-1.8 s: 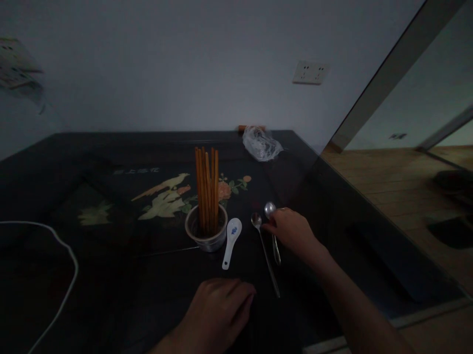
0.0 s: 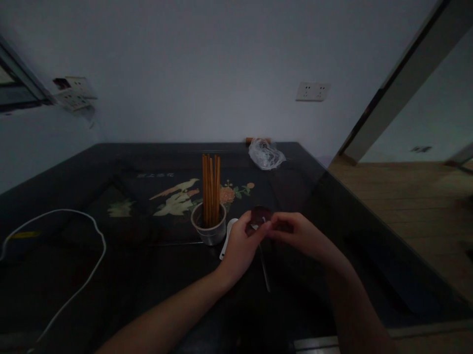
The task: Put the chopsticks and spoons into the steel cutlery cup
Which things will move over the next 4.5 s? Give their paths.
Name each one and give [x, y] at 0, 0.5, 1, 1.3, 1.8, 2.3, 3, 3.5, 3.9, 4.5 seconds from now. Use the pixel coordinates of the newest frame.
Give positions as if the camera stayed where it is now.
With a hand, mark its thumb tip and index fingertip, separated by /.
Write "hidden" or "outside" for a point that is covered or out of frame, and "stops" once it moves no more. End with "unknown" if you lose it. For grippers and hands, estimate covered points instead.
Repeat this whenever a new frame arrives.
large steel spoon: [265, 224] [176, 170] [201, 198] [199, 197] [201, 202] [205, 206] [205, 205] [207, 205] stops
left hand: [271, 222]/[269, 220] [186, 168]/[178, 166] [204, 198]/[201, 197] [203, 198]/[199, 200] [205, 202]/[202, 202] [207, 206]/[204, 205] [207, 205]/[206, 205] [206, 203]/[205, 201] stops
right hand: [265, 234]/[267, 235] [255, 230]/[253, 236] [248, 235]/[246, 239] [247, 236]/[244, 240] [247, 236]/[243, 240] [247, 236]/[243, 240] [247, 236]/[243, 239] [248, 237]/[244, 238] [252, 233]/[248, 235] [253, 231]/[250, 233]

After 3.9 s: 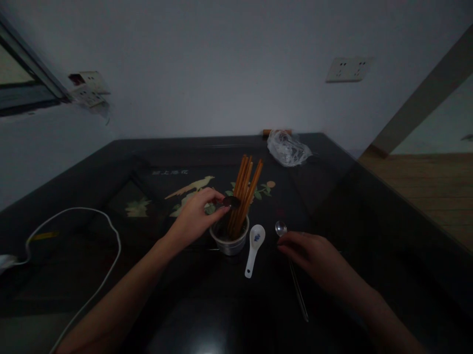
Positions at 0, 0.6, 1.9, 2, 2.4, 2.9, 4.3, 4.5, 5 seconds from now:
long thin steel spoon: [292, 269] [292, 269] [299, 264] [299, 257] [293, 240] [270, 248] [238, 201] [237, 206] [238, 210]
left hand: [227, 206]/[225, 204] [227, 206]/[223, 207] [217, 206]/[219, 207] [217, 207]/[219, 208] [211, 202]/[214, 203] [223, 220]/[230, 221] [210, 205]/[214, 208] [211, 204]/[215, 205] [217, 212]/[220, 213]
right hand: [283, 247]/[278, 249] [284, 244]/[279, 246] [288, 241]/[290, 245] [286, 237]/[290, 242] [281, 228]/[285, 228] [246, 231]/[262, 231] [231, 183]/[236, 187] [234, 196]/[237, 196] [235, 205]/[237, 205]

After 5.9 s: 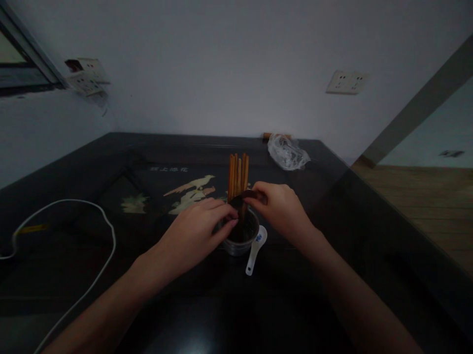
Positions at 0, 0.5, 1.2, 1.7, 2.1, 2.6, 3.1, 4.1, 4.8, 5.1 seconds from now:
white ceramic spoon: [256, 248] [256, 248] [256, 248] [256, 248] [256, 248] [257, 247] [257, 283] [235, 197] [245, 224] [243, 225]
left hand: [234, 221]/[237, 221] [232, 220]/[235, 219] [232, 221]/[235, 220] [252, 262]/[256, 260] [259, 291]/[258, 281] [253, 270]/[253, 268] [253, 273]/[258, 256] [226, 183]/[221, 192] [244, 214]/[238, 220] [241, 217]/[238, 217]
right hand: [247, 198]/[253, 203] [252, 198]/[255, 199] [250, 202]/[255, 192] [273, 193]/[282, 201] [270, 234]/[269, 230] [267, 235]/[266, 234] [270, 255]/[271, 258] [267, 235]/[267, 241] [262, 240]/[260, 241] [261, 240]/[260, 243]

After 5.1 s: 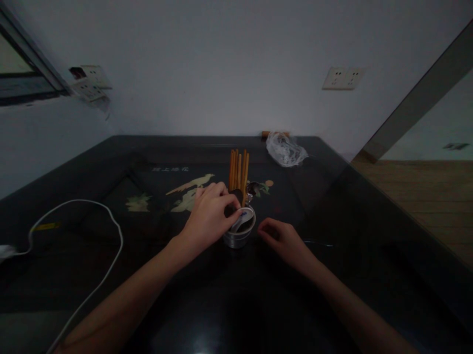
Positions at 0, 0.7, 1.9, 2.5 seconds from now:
left hand: [239, 210]/[236, 210] [234, 213]/[232, 213] [209, 220]/[210, 211] [230, 239]/[220, 217]
right hand: [260, 233]/[258, 235] [260, 233]/[258, 237] [253, 241]/[249, 214] [245, 241]/[249, 214]

